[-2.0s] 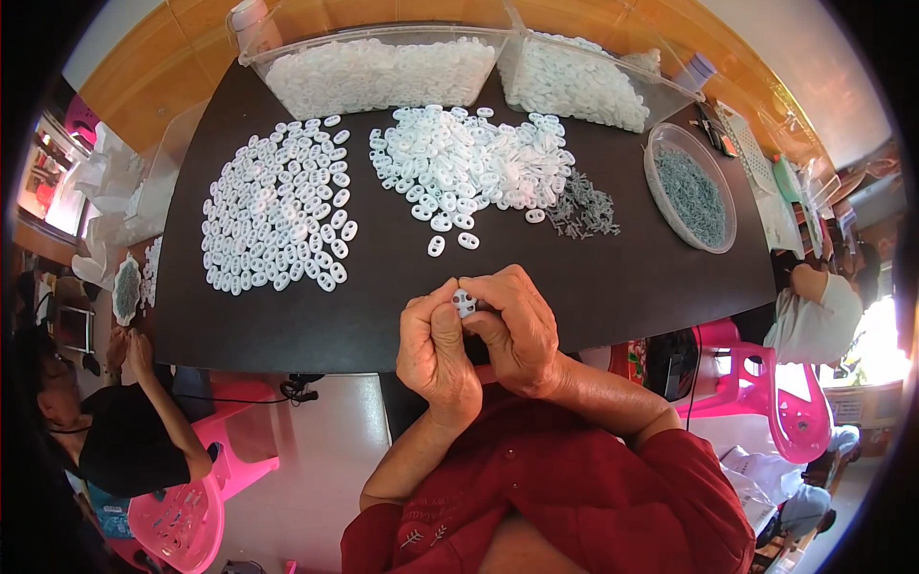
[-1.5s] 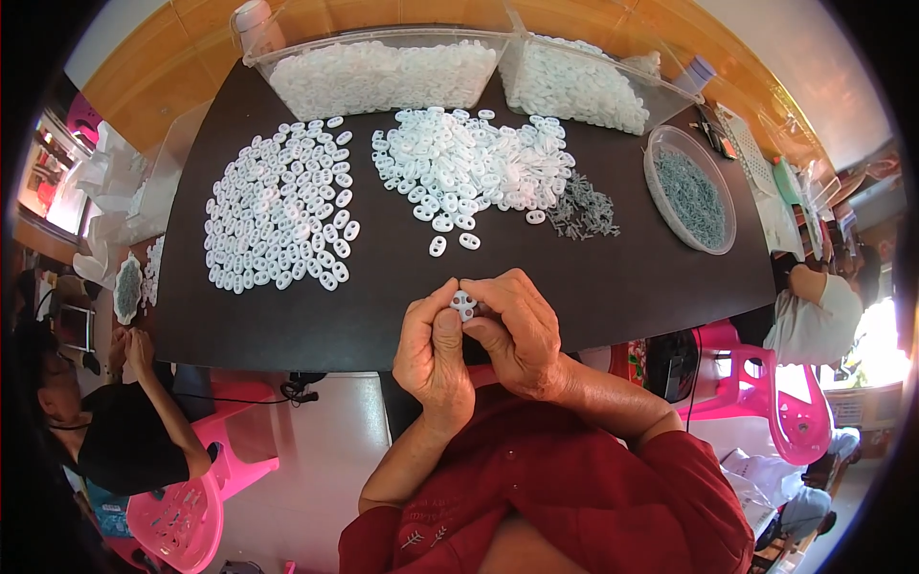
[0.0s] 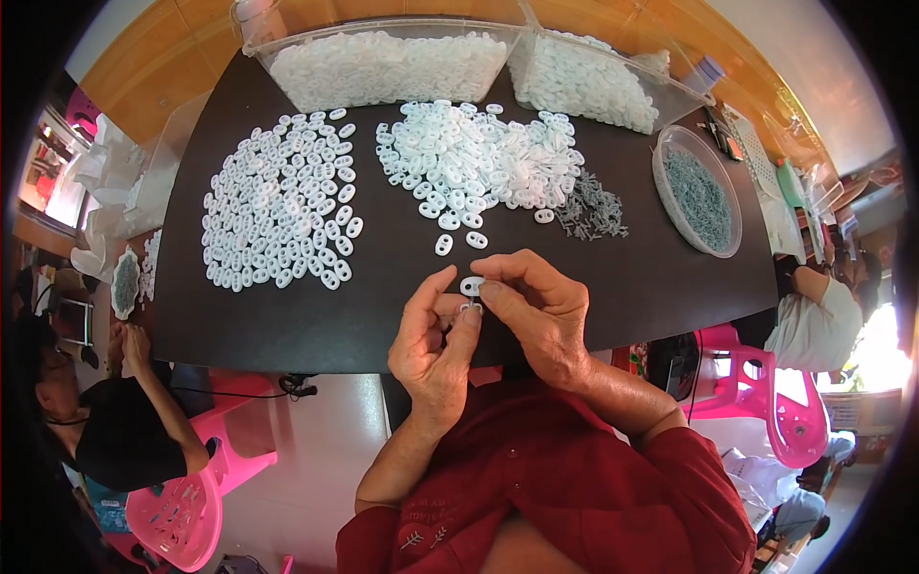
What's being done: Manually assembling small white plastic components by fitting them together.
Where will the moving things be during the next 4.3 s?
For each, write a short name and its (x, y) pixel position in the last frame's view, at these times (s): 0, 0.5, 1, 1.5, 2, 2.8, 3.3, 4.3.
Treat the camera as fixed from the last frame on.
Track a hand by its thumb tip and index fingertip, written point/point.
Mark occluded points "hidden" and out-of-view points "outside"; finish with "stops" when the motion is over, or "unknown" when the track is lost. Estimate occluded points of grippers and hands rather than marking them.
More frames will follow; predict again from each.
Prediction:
white oval two-hole plastic piece: (470, 307) (472, 301) (474, 293) (473, 299) (471, 297) (477, 298) (472, 296) (551, 275)
white oval two-hole plastic piece: (472, 286) (489, 264) (486, 260) (486, 260) (486, 260) (486, 260) (493, 263) (557, 259)
small grey plastic pin: (471, 300) (473, 292) (479, 288) hidden hidden (484, 292) (478, 288) (553, 267)
left hand: (472, 313)/(452, 275) (478, 307)/(463, 291) (485, 303)/(472, 281) (483, 303)/(460, 270) (476, 300)/(464, 271) (480, 303)/(463, 269) (476, 300)/(456, 265) (554, 282)/(543, 242)
right hand: (489, 290)/(480, 273) (510, 263)/(498, 251) (493, 288)/(490, 284) (487, 292)/(489, 295) (489, 290)/(488, 289) (503, 280)/(495, 270) (504, 266)/(500, 255) (570, 262)/(557, 248)

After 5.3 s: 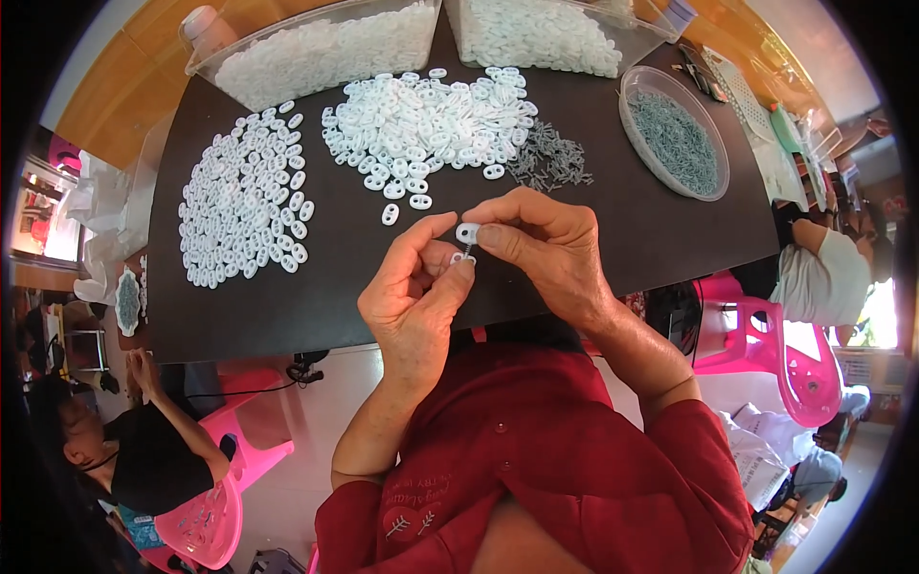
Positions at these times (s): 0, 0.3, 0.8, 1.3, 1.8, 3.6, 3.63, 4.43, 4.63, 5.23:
white oval two-hole plastic piece: (462, 258) (458, 254) (458, 249) (454, 243) (452, 235) (444, 236) (444, 236) (454, 239) (454, 234) hidden
white oval two-hole plastic piece: (468, 232) (462, 232) (459, 224) (456, 222) (454, 226) (443, 226) (443, 226) (452, 230) (454, 230) hidden
left hand: (469, 263)/(452, 217) (464, 258)/(447, 215) (463, 254)/(446, 213) (458, 249)/(441, 207) (456, 241)/(439, 207) (435, 239)/(430, 215) (435, 239)/(431, 215) (435, 242)/(442, 229) (437, 239)/(446, 226) (407, 234)/(399, 209)
right hand: (483, 233)/(472, 218) (476, 231)/(467, 218) (473, 225)/(464, 214) (470, 224)/(462, 212) (467, 230)/(458, 218) (455, 242)/(449, 207) (455, 242)/(449, 207) (460, 238)/(461, 213) (463, 237)/(463, 213) (610, 14)/(609, 6)

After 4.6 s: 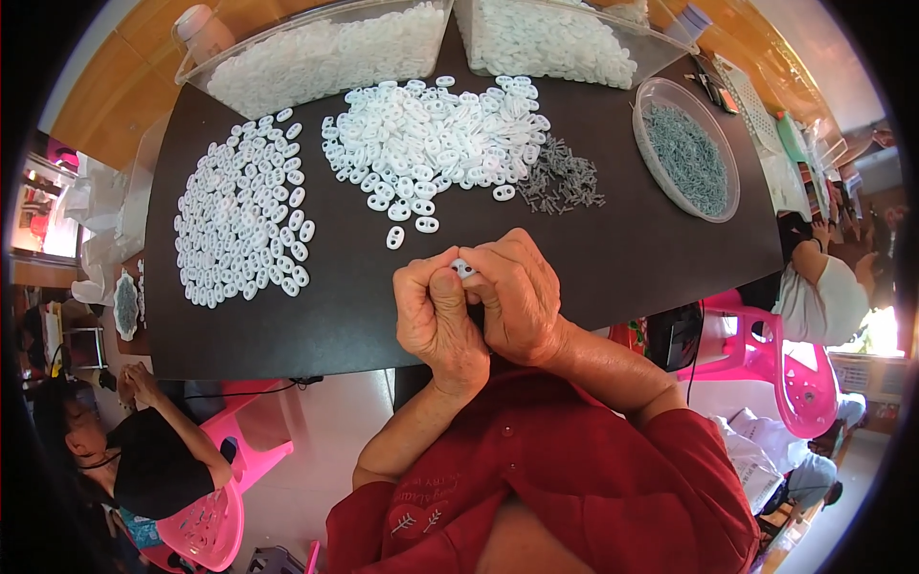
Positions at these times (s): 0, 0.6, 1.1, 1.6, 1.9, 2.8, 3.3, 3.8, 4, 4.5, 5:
white oval two-hole plastic piece: (504, 192) (504, 192) (504, 192) (490, 223) (474, 251) (473, 268) stops
small grey plastic pin: hidden hidden hidden hidden hidden (476, 250) (483, 237) (490, 224) stops
left hand: (444, 275)/(454, 260) (413, 267)/(405, 238) (412, 262)/(426, 227) (452, 259)/(453, 236) (455, 270)/(455, 249) (448, 289)/(463, 263) (417, 278)/(423, 258) (387, 250)/(395, 226) (411, 229)/(405, 218) (400, 246)/(401, 216) (407, 234)/(407, 220)
right hand: (471, 271)/(472, 250) (634, 32)/(633, 23) (523, 182)/(508, 177) (503, 225)/(500, 218) (506, 243)/(503, 233) (501, 243)/(497, 231) (482, 239)/(482, 239) (508, 219)/(509, 217) (505, 221)/(507, 212) (501, 218)/(504, 208) (498, 218)/(499, 209)

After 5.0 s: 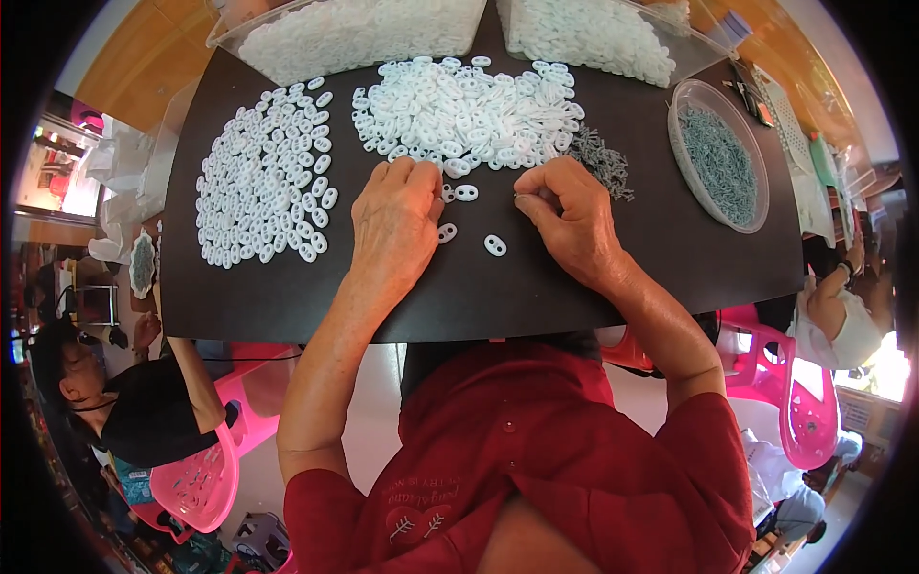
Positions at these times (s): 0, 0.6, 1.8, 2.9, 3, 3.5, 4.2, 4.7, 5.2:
white oval two-hole plastic piece: (494, 245) (494, 245) (494, 245) (494, 245) (494, 245) (494, 245) (494, 245) (495, 242) (496, 224)
white oval two-hole plastic piece: hidden (443, 188) (470, 210) (461, 228) (461, 228) (464, 230) (459, 222) (430, 221) (462, 243)
small grey plastic pin: (517, 195) (502, 195) hidden (474, 231) (474, 231) (474, 228) hidden hidden (473, 236)
left hand: (432, 205)/(433, 191) (454, 199)/(451, 157) (460, 208)/(461, 202) (465, 229)/(468, 221) (466, 230)/(468, 221) (470, 234)/(467, 230) (462, 225)/(463, 215) (432, 228)/(429, 204) (466, 246)/(463, 224)
right hand: (527, 197)/(529, 188) (513, 201)/(509, 186) (489, 212)/(481, 206) (491, 232)/(482, 203) (491, 232)/(482, 203) (483, 228)/(478, 210) (476, 215)/(478, 217) (506, 250)/(502, 234) (506, 226)/(503, 218)

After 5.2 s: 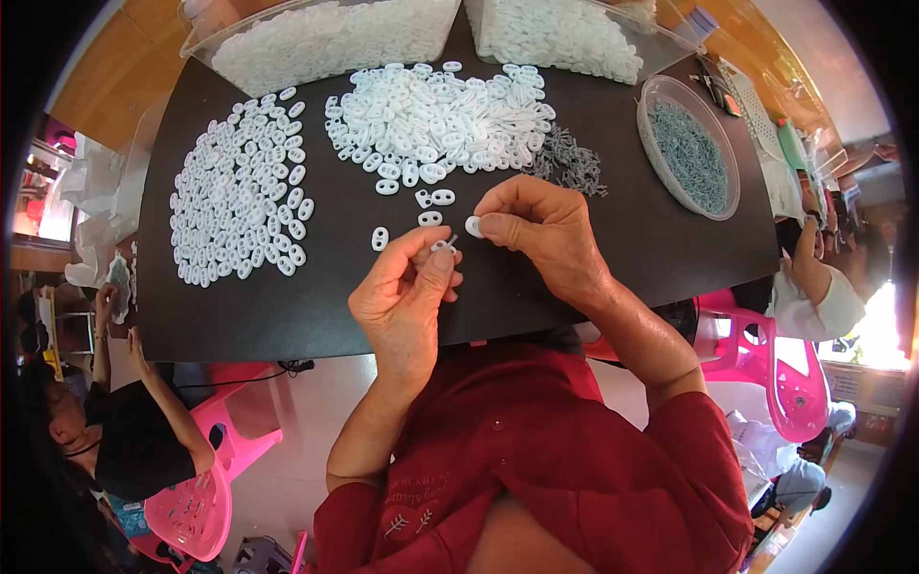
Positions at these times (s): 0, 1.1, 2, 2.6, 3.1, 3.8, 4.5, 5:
white oval two-hole plastic piece: (474, 227) (471, 239) (465, 236) (454, 234) (453, 231) (453, 237) (452, 249) (456, 251)
right hand: (484, 228)/(480, 220) (477, 238)/(466, 217) (475, 233)/(457, 211) (469, 231)/(458, 223) (470, 240)/(456, 221) (460, 254)/(455, 222) (454, 269)/(462, 236) (459, 263)/(467, 236)

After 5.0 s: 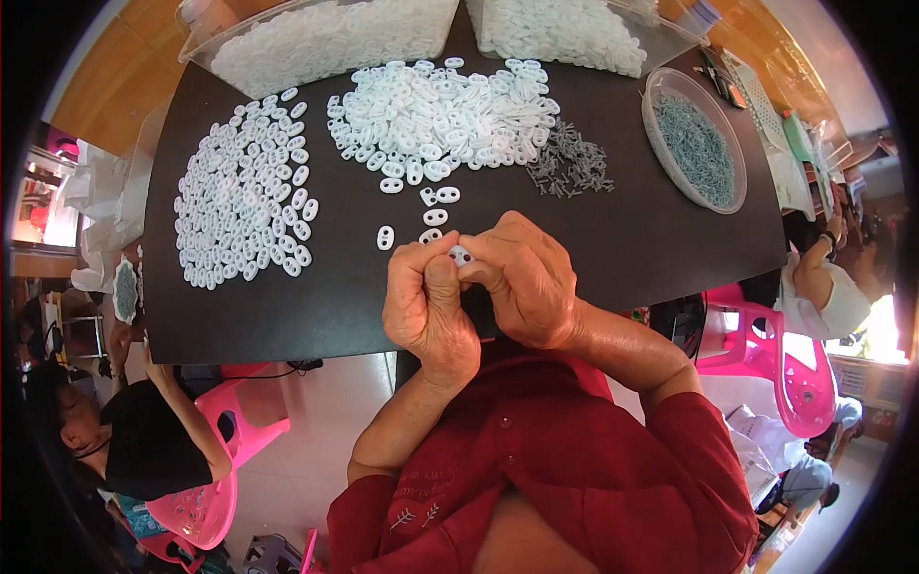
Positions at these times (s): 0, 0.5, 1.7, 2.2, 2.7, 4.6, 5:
white oval two-hole plastic piece: (459, 254) (559, 77) hidden hidden hidden hidden hidden
white oval two-hole plastic piece: (459, 258) (559, 80) hidden hidden hidden hidden hidden
white oval two-hole plastic piece: hidden hidden hidden (437, 240) (451, 253) stops
small grey plastic pin: hidden hidden hidden (509, 182) (495, 182) (465, 254) (464, 245)
left hand: (446, 263)/(451, 242) (382, 262)/(372, 231) (426, 205)/(408, 195) (441, 241)/(430, 243) (460, 254)/(448, 256) (459, 253)/(460, 251) (454, 250)/(459, 241)
right hand: (463, 265)/(470, 239) (575, 95)/(575, 84) (538, 183)/(540, 175) (528, 191)/(525, 183) (514, 185)/(520, 183) (476, 257)/(471, 238) (474, 251)/(470, 236)

